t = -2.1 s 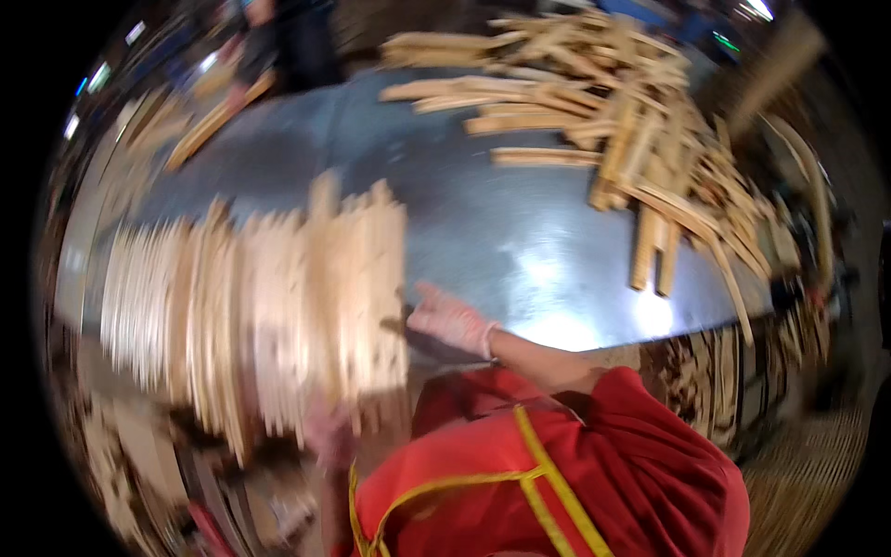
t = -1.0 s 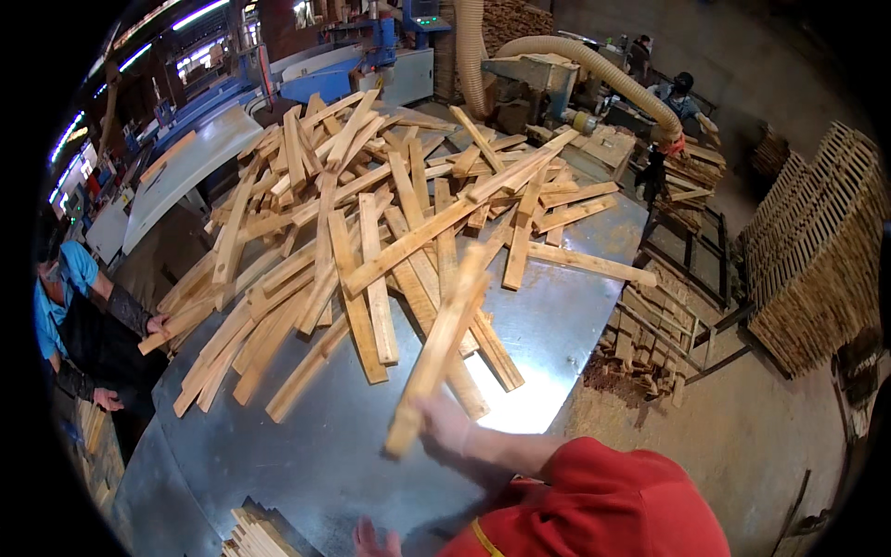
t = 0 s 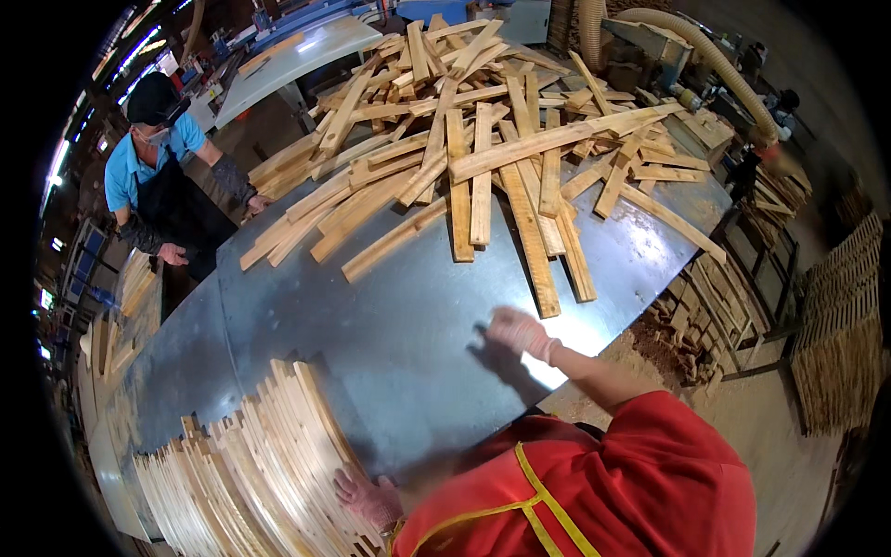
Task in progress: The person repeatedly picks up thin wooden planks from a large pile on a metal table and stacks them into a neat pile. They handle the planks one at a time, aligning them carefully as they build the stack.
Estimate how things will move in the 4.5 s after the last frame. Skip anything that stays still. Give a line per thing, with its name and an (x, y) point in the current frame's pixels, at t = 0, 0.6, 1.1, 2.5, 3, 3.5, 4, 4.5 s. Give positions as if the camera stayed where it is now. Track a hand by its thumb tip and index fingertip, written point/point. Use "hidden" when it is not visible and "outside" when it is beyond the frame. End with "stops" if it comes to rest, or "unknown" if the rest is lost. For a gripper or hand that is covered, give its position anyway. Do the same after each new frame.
thin wooden plank: (574, 251) (554, 254) (478, 328) (333, 432) hidden hidden hidden hidden
long wooden plank: (529, 148) (529, 148) (529, 148) (411, 334) (348, 429) (355, 442) (355, 442) hidden
pair of yellowish planks: hidden hidden hidden hidden (558, 235) (563, 232) (469, 300) (366, 427)
left hand: (382, 481)/(344, 466) (433, 433)/(414, 425) (449, 404)/(431, 395) (396, 497)/(365, 493) (377, 463)/(343, 453) (429, 447)/(405, 434) (430, 440)/(408, 428) (384, 434)/(348, 422)
right hand: (487, 331)/(493, 314) (535, 217)/(552, 201) (454, 413)/(452, 409) (462, 328)/(461, 324) (414, 479)/(402, 460) (559, 224)/(567, 227) (469, 331)/(485, 298) (419, 465)/(407, 454)

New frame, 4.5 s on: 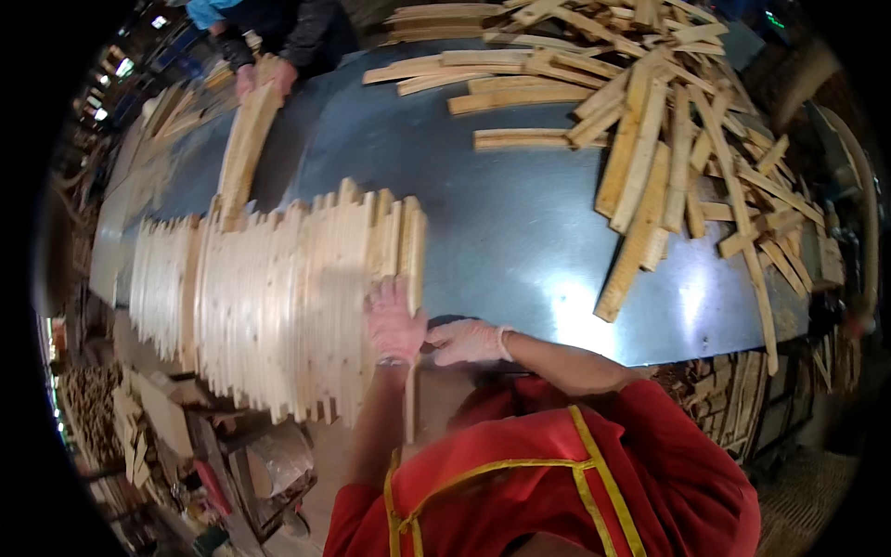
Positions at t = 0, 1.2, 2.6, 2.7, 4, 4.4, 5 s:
bunch of wooden planks: (633, 160) (455, 262) (441, 274) (433, 284) (431, 288) (446, 278) (446, 278)
brownish wooden plank: hidden hidden hidden hidden (331, 266) (309, 273) (368, 317)
yellowish wooden plank: hidden (555, 135) (555, 135) (555, 135) (555, 135) (555, 135) (538, 128)
left hand: (420, 308)/(394, 276) (425, 305)/(402, 278) (454, 372)/(439, 353) (427, 363)/(413, 348) (358, 318)/(347, 309) (316, 295)/(299, 285) (498, 196)/(481, 188)
right hand: (438, 359)/(429, 340) (460, 317)/(465, 294) (449, 358)/(447, 335) (457, 339)/(453, 333) (442, 237)/(450, 212) (583, 258)/(591, 241) (731, 306)/(741, 291)

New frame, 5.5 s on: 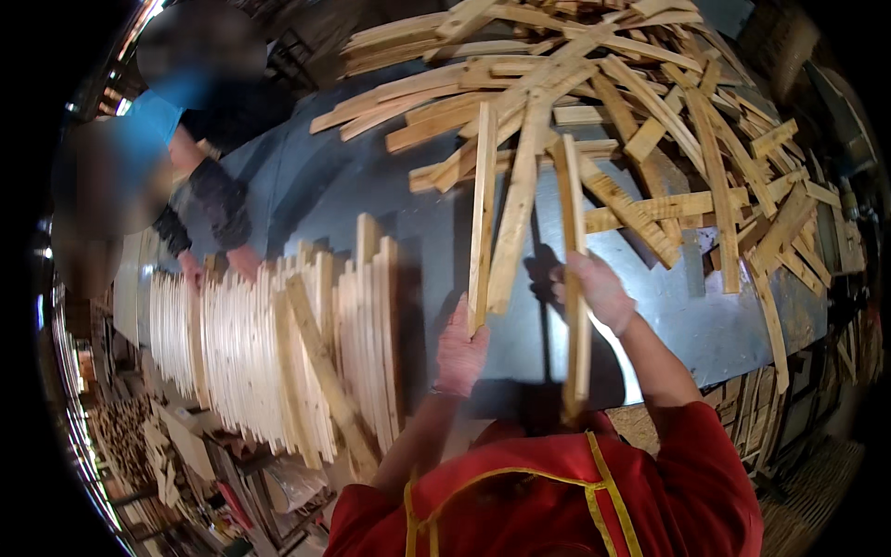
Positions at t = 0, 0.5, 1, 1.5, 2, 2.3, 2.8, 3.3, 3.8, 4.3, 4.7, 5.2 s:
yellowish wooden plank: (482, 216) (384, 335) (385, 334) hidden hidden hidden hidden hidden hidden hidden hidden hidden
thin wooden plank: (574, 272) (402, 328) (400, 339) (400, 339) hidden hidden hidden hidden hidden hidden hidden hidden
pale wooden plank: (518, 209) (518, 209) (492, 259) (456, 282) (408, 354) (408, 354) hidden hidden hidden hidden hidden hidden
tan wooden plank: (622, 206) (622, 206) (622, 206) (573, 207) (412, 334) (343, 358) hidden hidden hidden hidden hidden hidden
rough yellowish plank: (661, 209) (661, 209) (661, 209) (661, 209) (661, 209) (661, 209) (630, 260) (634, 273) (496, 285) (349, 376) stops
thin wooden plank: hidden hidden hidden hidden hidden hidden hidden (724, 268) (618, 284) (423, 327) (419, 347) (419, 347)
brown wooden plank: hidden hidden hidden hidden hidden hidden hidden (606, 261) (606, 261) (606, 261) (592, 229) (574, 234)
golden wooden plank: hidden hidden hidden hidden hidden hidden hidden hidden (703, 188) (703, 188) (703, 188) (620, 221)
left hand: (484, 327)/(466, 295) (427, 425)/(401, 401) (464, 388)/(431, 360) (467, 376)/(458, 354) (459, 417)/(436, 394) (368, 426)/(352, 409) (493, 388)/(485, 352) (580, 313)/(583, 282) (463, 393)/(458, 375) (455, 438)/(431, 411) (487, 412)/(469, 376) (555, 340)/(537, 300)
right hand: (567, 254)/(560, 258) (402, 343)/(412, 326) (478, 329)/(504, 285) (583, 235)/(598, 205) (419, 413)/(423, 379) (457, 375)/(461, 341) (596, 281)/(590, 268) (734, 309)/(751, 288) (616, 320)/(616, 289) (418, 385)/(429, 358) (557, 317)/(569, 280) (654, 228)/(651, 195)

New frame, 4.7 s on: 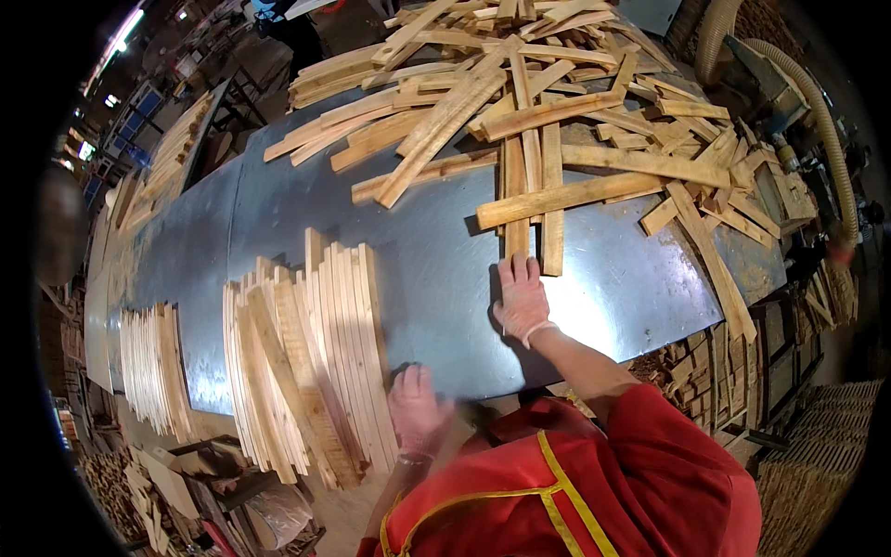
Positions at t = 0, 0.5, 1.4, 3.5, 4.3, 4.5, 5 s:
brown wooden plank: (515, 209) (501, 218) (373, 331) hidden hidden hidden hidden
golden wooden plank: (571, 198) (557, 203) (389, 326) hidden hidden hidden hidden
dark yellow plank: hidden hidden (499, 184) (484, 177) (467, 283) (399, 305) (308, 367)
thin wooden plank: hidden hidden hidden (558, 155) (518, 254) (465, 308) (411, 335)
left hand: (448, 401)/(424, 366) (502, 322)/(479, 287) (425, 426)/(392, 399) (477, 393)/(457, 363) (482, 393)/(467, 374) (445, 415)/(417, 400) (360, 439)/(341, 429)
right hand: (500, 300)/(505, 263) (581, 206)/(573, 177) (419, 319)/(425, 298) (483, 188)/(491, 180) (517, 299)/(527, 264) (475, 382)/(484, 336) (524, 298)/(531, 273)

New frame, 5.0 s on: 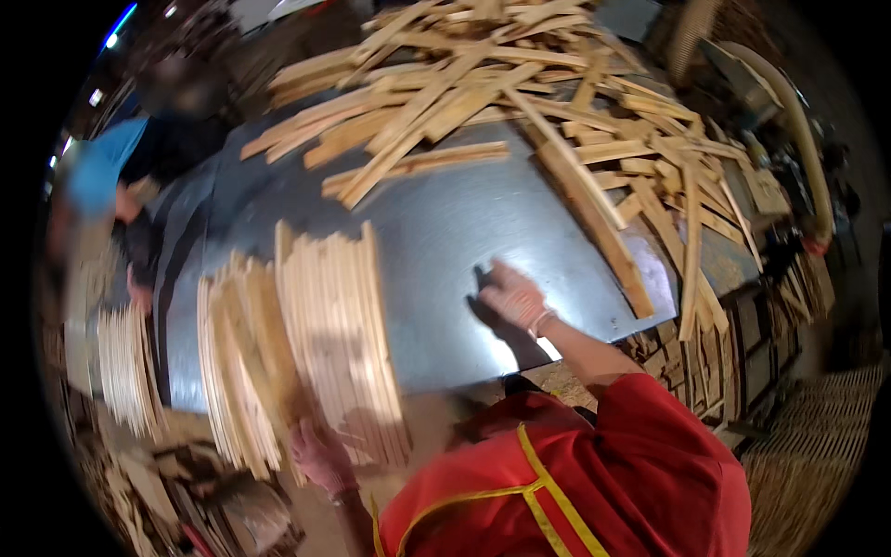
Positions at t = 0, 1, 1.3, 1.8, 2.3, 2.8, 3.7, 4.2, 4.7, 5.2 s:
yellowish wooden plank: hidden (525, 193) (498, 226) (427, 323) (375, 310) hidden hidden hidden hidden hidden
tan wooden plank: hidden (562, 258) (544, 224) (448, 319) (390, 321) (390, 335) (390, 335) hidden hidden hidden
knotted wooden plank: hidden (519, 204) (519, 204) (519, 204) (519, 204) (453, 213) (451, 281) (393, 315) hidden hidden
long pale planks: hidden hidden hidden (526, 132) (526, 132) (524, 132) (488, 244) (411, 300) stops
golden wooden plank: hidden hidden (584, 214) (584, 214) (584, 214) (584, 214) (584, 214) (586, 220) (524, 246) (480, 270)
pair of wooden planks: hidden hidden hidden hidden hidden hidden hidden hidden (695, 237) (610, 257)
left hand: (328, 429)/(309, 418) (496, 275)/(475, 244) (484, 317)/(467, 293) (455, 432)/(450, 412) (419, 398)/(399, 372) (454, 310)/(430, 285) (483, 388)/(483, 373) (447, 402)/(421, 374) (522, 345)/(500, 313) (475, 364)/(462, 342)
right hand: (489, 289)/(497, 266) (548, 204)/(555, 181) (546, 257)/(556, 228) (450, 335)/(448, 314) (469, 236)/(468, 226) (597, 170)/(589, 159) (481, 233)/(484, 227) (536, 246)/(548, 229) (649, 239)/(661, 230) (614, 302)/(636, 269)

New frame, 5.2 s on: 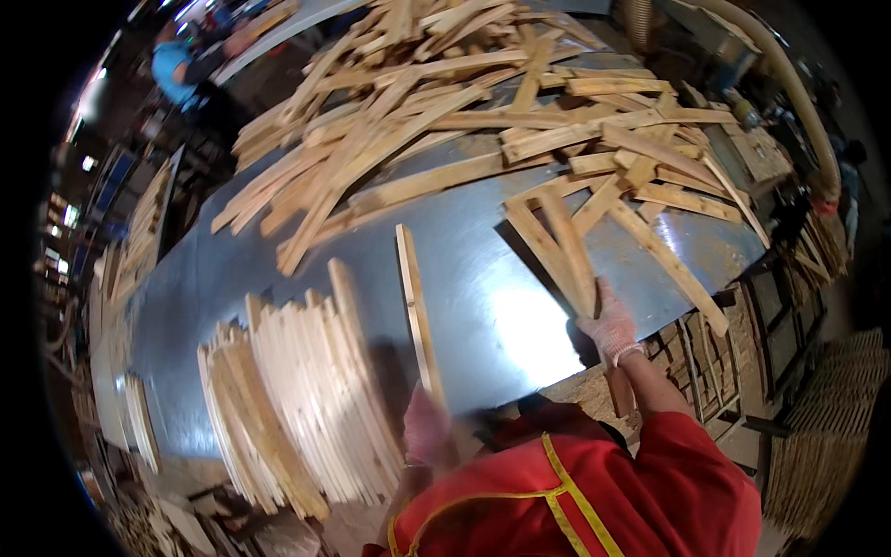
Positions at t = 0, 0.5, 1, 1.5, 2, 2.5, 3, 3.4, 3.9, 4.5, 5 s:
golden wooden plank: (419, 317) (366, 362) hidden hidden hidden hidden hidden hidden hidden hidden hidden
pair of wooden planks: (568, 272) (383, 353) (381, 354) (382, 351) hidden hidden hidden hidden hidden hidden hidden
pair of long planks: hidden (445, 178) (423, 197) (426, 248) (396, 347) (396, 349) (396, 349) (396, 349) hidden hidden hidden
short wooden plank: hidden hidden hidden (548, 230) (548, 230) (550, 237) (513, 267) (453, 319) (416, 386) (443, 359) (407, 323)
light wooden plank: hidden hidden hidden hidden hidden hidden (638, 171) (553, 209) (419, 363) (450, 336) (429, 313)
left hand: (437, 404)/(423, 384) (422, 427)/(390, 409) (403, 421)/(398, 416) (408, 422)/(396, 409) (428, 408)/(394, 383) (460, 391)/(431, 363) (515, 357)/(485, 323) (487, 393)/(459, 373) (433, 444)/(418, 439) (462, 477)/(459, 481) (390, 387)/(379, 386)
right hand: (579, 321)/(603, 278) (401, 403)/(410, 369) (495, 188)/(477, 148) (468, 301)/(461, 292) (450, 459)/(452, 453) (542, 253)/(529, 242) (632, 158)/(626, 140) (551, 221)/(534, 189) (418, 358)/(419, 335) (440, 345)/(448, 315) (426, 349)/(435, 325)

